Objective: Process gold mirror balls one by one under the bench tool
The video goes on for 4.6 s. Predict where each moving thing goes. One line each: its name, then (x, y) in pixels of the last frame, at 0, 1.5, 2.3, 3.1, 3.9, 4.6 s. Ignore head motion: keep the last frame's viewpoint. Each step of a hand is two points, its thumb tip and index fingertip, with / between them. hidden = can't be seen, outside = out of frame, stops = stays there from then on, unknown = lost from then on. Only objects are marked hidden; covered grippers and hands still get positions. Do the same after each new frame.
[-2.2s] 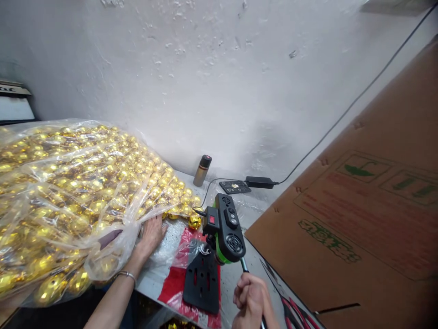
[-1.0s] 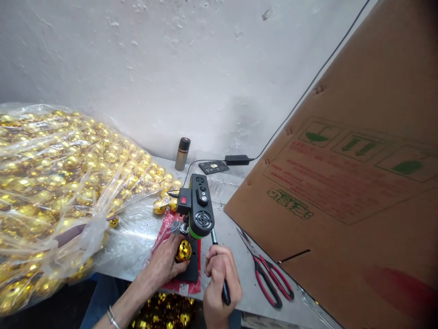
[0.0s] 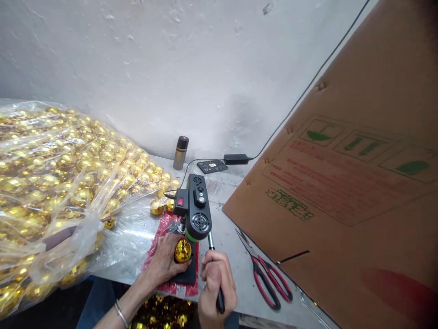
gold mirror ball: (157, 207) (157, 207) (157, 207) (158, 204) (163, 247) (179, 251)
drill press lever with black grip: (216, 272) (214, 274) (202, 273) (217, 270) (223, 268) (221, 269)
left hand: (186, 260)/(184, 245) (184, 260)/(186, 243) (186, 260)/(186, 240) (157, 212)/(168, 202) (165, 234)/(169, 239) (182, 255)/(181, 237)
right hand: (213, 264)/(200, 280) (212, 269)/(200, 281) (202, 272)/(192, 279) (213, 259)/(201, 276) (218, 250)/(204, 267) (216, 255)/(201, 268)

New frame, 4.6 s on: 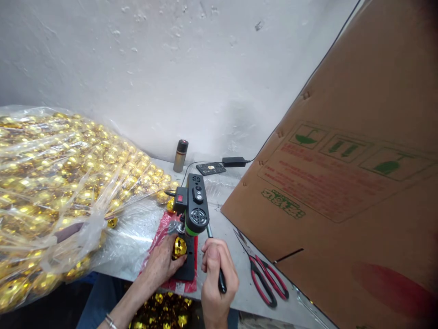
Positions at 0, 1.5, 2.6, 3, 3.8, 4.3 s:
gold mirror ball: (179, 248) (180, 245) (179, 246) (177, 247) (170, 254) (170, 254)
gold mirror ball: (172, 206) (172, 206) (172, 206) (172, 206) (172, 206) (169, 216)
drill press lever with black grip: (216, 260) (212, 267) (213, 269) (202, 270) (217, 260) (215, 263)
left hand: (181, 254)/(181, 237) (185, 258)/(185, 242) (186, 259)/(186, 241) (187, 260)/(186, 242) (169, 221)/(170, 218) unknown
right hand: (213, 247)/(199, 260) (209, 262)/(197, 273) (210, 263)/(198, 274) (203, 267)/(193, 274) (212, 247)/(201, 263) (212, 251)/(200, 268)

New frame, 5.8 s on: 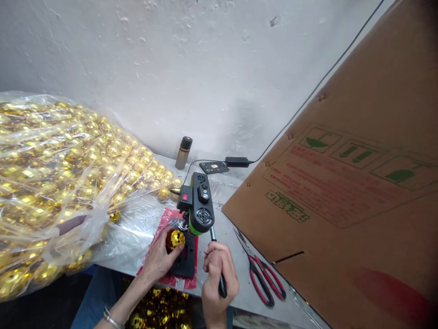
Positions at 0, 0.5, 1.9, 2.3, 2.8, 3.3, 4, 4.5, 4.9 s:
gold mirror ball: (175, 240) (178, 247) (182, 246) stops
drill press lever with black grip: (218, 262) (218, 263) (222, 260) (216, 266) (216, 266) (215, 266) (215, 267) (204, 267) (226, 258)
left hand: (180, 242)/(174, 230) (179, 256)/(177, 236) (185, 254)/(185, 237) (184, 256)/(185, 240) stops
right hand: (214, 253)/(203, 269) (214, 254)/(203, 270) (217, 248)/(207, 265) (213, 258)/(201, 269) (210, 260)/(199, 269) (212, 261)/(200, 272) (212, 263)/(199, 271) (204, 267)/(193, 272) (218, 246)/(208, 263)

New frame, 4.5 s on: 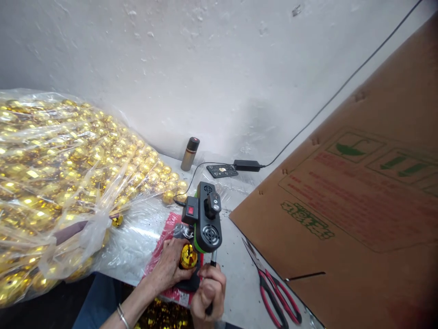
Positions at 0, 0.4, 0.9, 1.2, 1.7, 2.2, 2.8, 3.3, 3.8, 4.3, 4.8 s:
gold mirror ball: (168, 198) (168, 198) (168, 198) (168, 198) (169, 201) (165, 236) (185, 250) (190, 254) stops
drill press lever with black grip: (211, 284) (240, 283) (232, 287) (231, 284) (231, 285) (231, 283) (229, 285) (229, 285) (229, 286) (226, 287) (225, 289)
left hand: (191, 268)/(191, 246) (189, 267)/(189, 245) (165, 209)/(166, 203) (172, 202)/(167, 191) (174, 201)/(168, 194) (169, 220)/(171, 222) (184, 251)/(181, 233) (186, 256)/(187, 237) (190, 260)/(189, 244) stops
right hand: (212, 285)/(199, 288) (231, 267)/(218, 286) (229, 272)/(214, 292) (227, 269)/(209, 286) (226, 270)/(211, 286) (230, 269)/(212, 287) (225, 271)/(210, 284) (225, 274)/(211, 287) (227, 276)/(210, 291) (224, 282)/(207, 291) (221, 285)/(205, 293)

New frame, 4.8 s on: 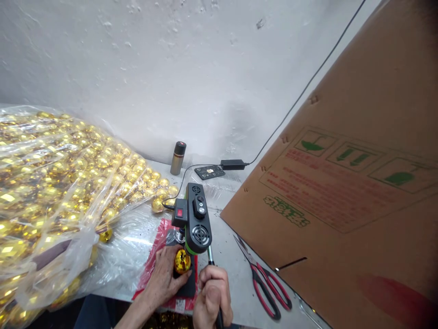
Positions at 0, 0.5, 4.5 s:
drill press lever with black grip: (216, 290) (215, 288) (225, 269)
clear plastic bag of gold balls: (64, 207) (64, 207) outside
left hand: (184, 270)/(183, 249) (184, 268)/(183, 250) (129, 160)/(134, 167)

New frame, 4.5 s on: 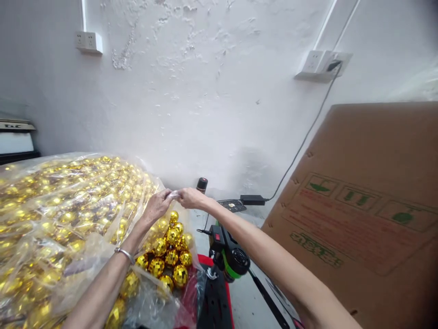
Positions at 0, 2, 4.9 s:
clear plastic bag of gold balls: (82, 236) (61, 246) hidden
left hand: (175, 193)/(176, 199) (158, 214)/(162, 211) unknown

